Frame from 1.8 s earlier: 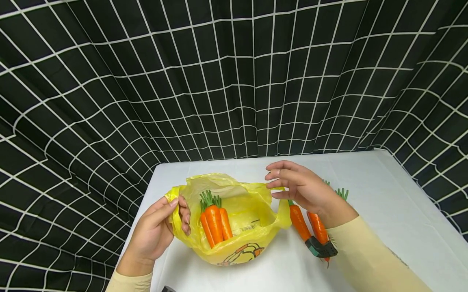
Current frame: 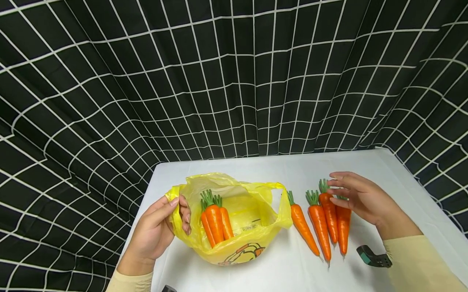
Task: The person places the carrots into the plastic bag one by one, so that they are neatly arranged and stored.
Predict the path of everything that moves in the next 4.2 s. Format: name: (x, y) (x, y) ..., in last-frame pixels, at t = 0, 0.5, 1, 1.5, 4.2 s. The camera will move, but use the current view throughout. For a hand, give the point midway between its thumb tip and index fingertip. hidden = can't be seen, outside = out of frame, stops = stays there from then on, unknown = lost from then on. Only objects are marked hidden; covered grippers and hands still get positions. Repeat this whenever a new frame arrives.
orange carrot with green top: (344, 224) (344, 224) (344, 224) (343, 223) (341, 213)
right hand: (336, 176) (349, 185) (362, 194) (355, 202) (345, 194)

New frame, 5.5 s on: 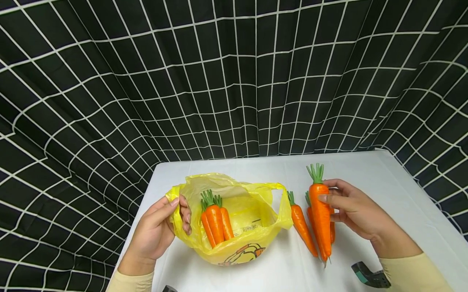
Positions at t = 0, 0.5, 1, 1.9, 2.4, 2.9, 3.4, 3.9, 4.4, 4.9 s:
orange carrot with green top: (321, 216) (315, 216) (301, 223) (259, 227) (241, 221) (226, 213) (216, 204) (218, 198) (218, 192) (215, 204)
right hand: (323, 190) (317, 193) (302, 199) (263, 203) (246, 199) (229, 193) (222, 188) (226, 182) (228, 175) (223, 190)

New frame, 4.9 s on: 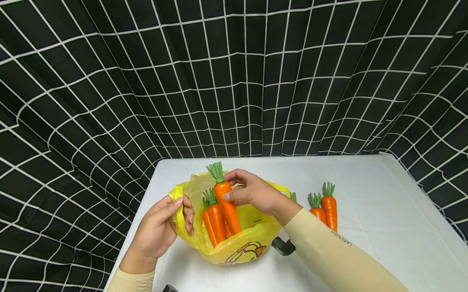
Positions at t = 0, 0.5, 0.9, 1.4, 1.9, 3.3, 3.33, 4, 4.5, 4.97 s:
orange carrot with green top: (228, 206) (231, 215) (217, 229) (232, 230) stops
right hand: (227, 189) (229, 198) (231, 206) (225, 205) (227, 200) (252, 183) (253, 183) (276, 180) (289, 182) (301, 186)

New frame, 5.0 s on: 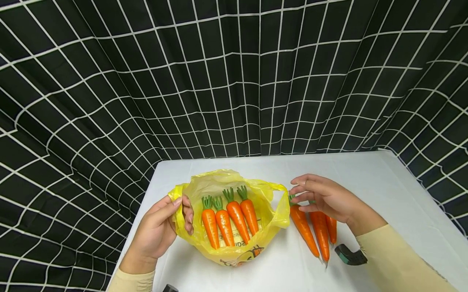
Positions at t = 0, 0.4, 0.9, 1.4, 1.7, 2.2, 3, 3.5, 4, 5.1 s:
orange carrot with green top: (331, 225) (331, 225) (331, 225) (331, 225) (331, 225) (328, 215) (328, 217) (332, 217) (336, 212) (323, 207)
right hand: (299, 184) (308, 186) (327, 183) (349, 184) (351, 187) (333, 196) (331, 201) (334, 202) (338, 198) (323, 185)

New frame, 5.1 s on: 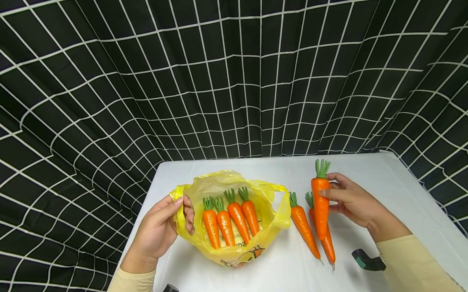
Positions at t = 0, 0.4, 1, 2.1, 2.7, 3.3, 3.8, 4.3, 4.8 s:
orange carrot with green top: (321, 205) (317, 203) (310, 200) (282, 201) (265, 198) (249, 196) (236, 205) (224, 207) (216, 207)
right hand: (324, 186) (321, 183) (313, 179) (286, 178) (270, 176) (256, 174) (242, 183) (230, 186) (220, 187)

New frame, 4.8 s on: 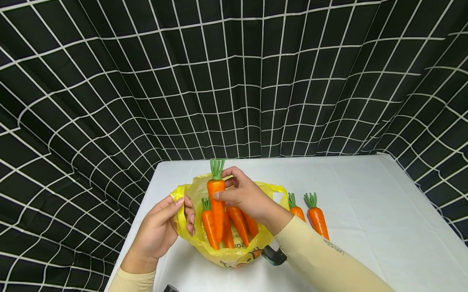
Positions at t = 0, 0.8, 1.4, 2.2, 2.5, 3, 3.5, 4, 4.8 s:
orange carrot with green top: (217, 207) (214, 220) (215, 221) (214, 228) stops
right hand: (221, 187) (215, 203) (216, 206) (218, 203) (218, 201) (224, 197) (234, 191) (248, 181) (273, 175)

